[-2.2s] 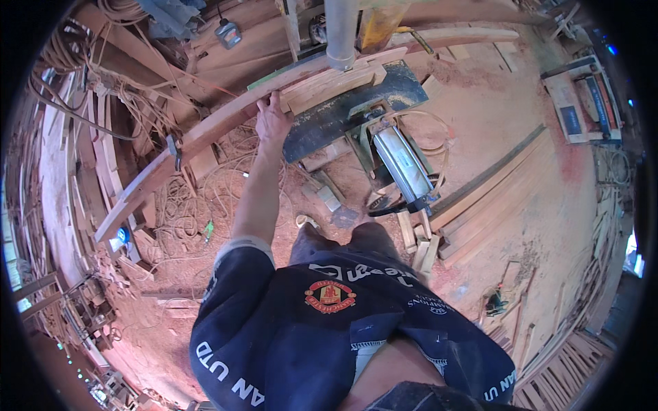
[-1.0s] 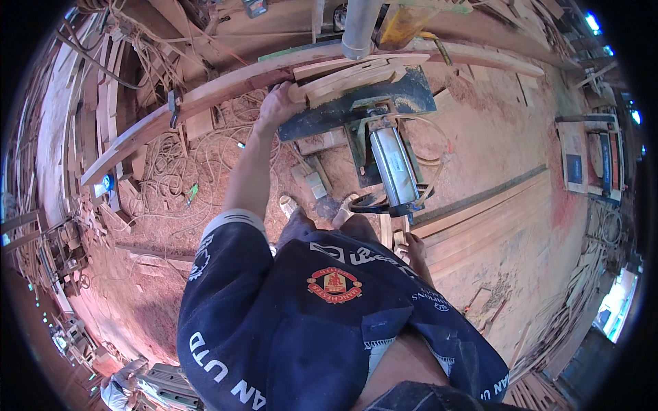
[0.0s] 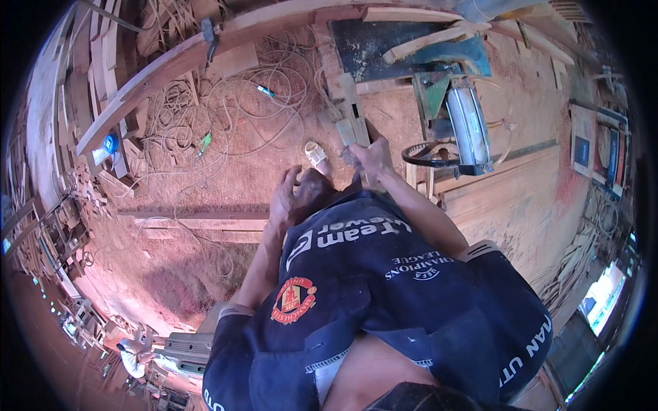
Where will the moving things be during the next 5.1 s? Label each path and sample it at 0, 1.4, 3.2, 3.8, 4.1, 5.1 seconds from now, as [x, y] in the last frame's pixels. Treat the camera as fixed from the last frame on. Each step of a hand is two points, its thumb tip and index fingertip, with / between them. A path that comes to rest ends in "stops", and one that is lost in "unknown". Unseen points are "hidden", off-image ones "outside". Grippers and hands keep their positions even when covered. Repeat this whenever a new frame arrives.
curved wooden piece with end block: [434, 40] [434, 40] [434, 40] [434, 40] [405, 37] [425, 37]
wooden piece with mortise slot: [355, 125] [376, 131] [382, 129] [337, 120] [343, 92] [383, 73]
left hand: [313, 188]/[300, 167] [314, 175]/[310, 165] [341, 159]/[338, 148] [311, 156]/[301, 153] [311, 136]/[294, 131] [330, 108]/[318, 97]
right hand: [351, 139]/[355, 126] [351, 130]/[356, 125] [363, 124]/[348, 120] [499, 87]/[497, 80] [453, 40]/[458, 29] [468, 44]/[476, 47]

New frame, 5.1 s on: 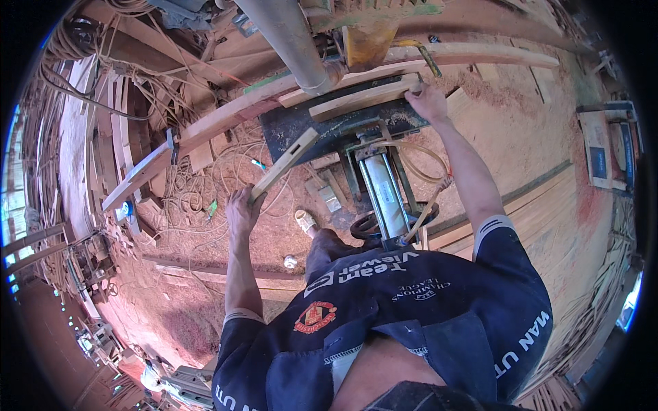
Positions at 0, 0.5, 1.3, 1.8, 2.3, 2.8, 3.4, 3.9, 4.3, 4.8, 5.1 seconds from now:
curved wooden piece with end block: [365, 99] [350, 98] [375, 82] [375, 81] [386, 76] [369, 81] [364, 78] stops
wooden piece with mortise slot: [283, 165] [288, 167] [291, 160] [294, 160] [294, 162] [298, 155] [328, 122] [338, 103] [349, 94] stops
left hand: [264, 196]/[253, 188] [268, 198]/[257, 187] [272, 192]/[260, 183] [274, 190]/[263, 181] [275, 195]/[263, 186] [277, 185]/[266, 176] [299, 149]/[290, 137] [304, 123]/[282, 106] [316, 110]/[294, 113] [310, 111]/[293, 119] [292, 153]/[274, 154]
right hand: [407, 93]/[420, 92] [392, 93]/[406, 91] [418, 81]/[431, 83] [416, 80]/[429, 83] [430, 76]/[442, 76] [408, 77]/[421, 75] [403, 78]/[416, 78] [403, 75]/[418, 79] [404, 70]/[417, 73] [410, 72]/[420, 70] [444, 113]/[438, 117]

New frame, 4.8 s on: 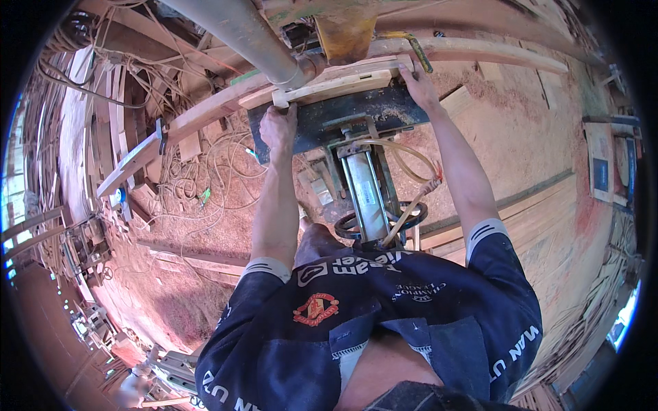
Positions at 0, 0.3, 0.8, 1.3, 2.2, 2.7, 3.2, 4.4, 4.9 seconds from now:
left hand: [297, 105]/[280, 112] [277, 146]/[260, 146] [297, 261]/[293, 263] [303, 228]/[295, 222] [356, 237]/[354, 217] [365, 237]/[356, 225] [365, 240]/[357, 227] [358, 242]/[354, 229] [357, 242]/[353, 227]
right hand: [404, 67]/[417, 65] [440, 111]/[434, 115] [407, 128]/[403, 126] [440, 164]/[434, 165] [394, 218]/[404, 213] [385, 231]/[389, 220] [383, 232]/[383, 219] [382, 227]/[387, 225] [383, 229]/[386, 226]

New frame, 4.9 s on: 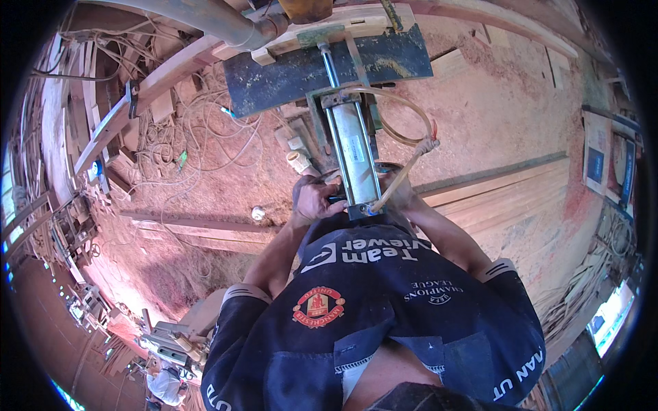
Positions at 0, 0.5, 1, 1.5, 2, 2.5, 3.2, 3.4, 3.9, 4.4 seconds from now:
black machine handwheel: [362, 185] [361, 186] [345, 187] [349, 186] [350, 189] [352, 184] [354, 189] [356, 190] [360, 183] [364, 171]
left hand: [341, 204]/[337, 188] [342, 204]/[338, 189] [337, 212]/[339, 195] [328, 217]/[327, 203] [326, 227]/[326, 211] [336, 212]/[333, 195] [349, 214]/[339, 210] [342, 214]/[335, 209] [337, 192]/[336, 182] [340, 182]/[340, 178]
right hand: [370, 191]/[373, 188] [370, 190]/[372, 190] [361, 206]/[364, 199] [361, 215]/[361, 209] [360, 219]/[361, 209] [362, 206]/[369, 192] [402, 220]/[391, 211] [396, 222]/[387, 210] [380, 195]/[397, 169] [372, 183]/[378, 177]

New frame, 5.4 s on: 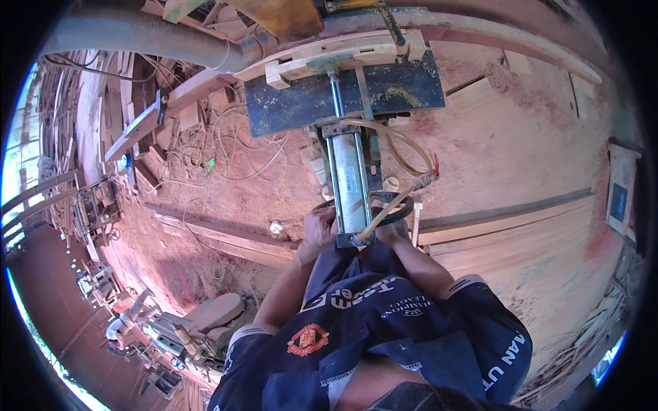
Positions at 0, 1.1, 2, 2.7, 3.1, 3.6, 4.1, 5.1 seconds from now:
left hand: [343, 216]/[341, 212] [348, 232]/[344, 212] [346, 233]/[344, 212] stops
right hand: [369, 216]/[369, 205] [366, 225]/[377, 209] [375, 213]/[373, 207] [363, 231]/[377, 214] stops

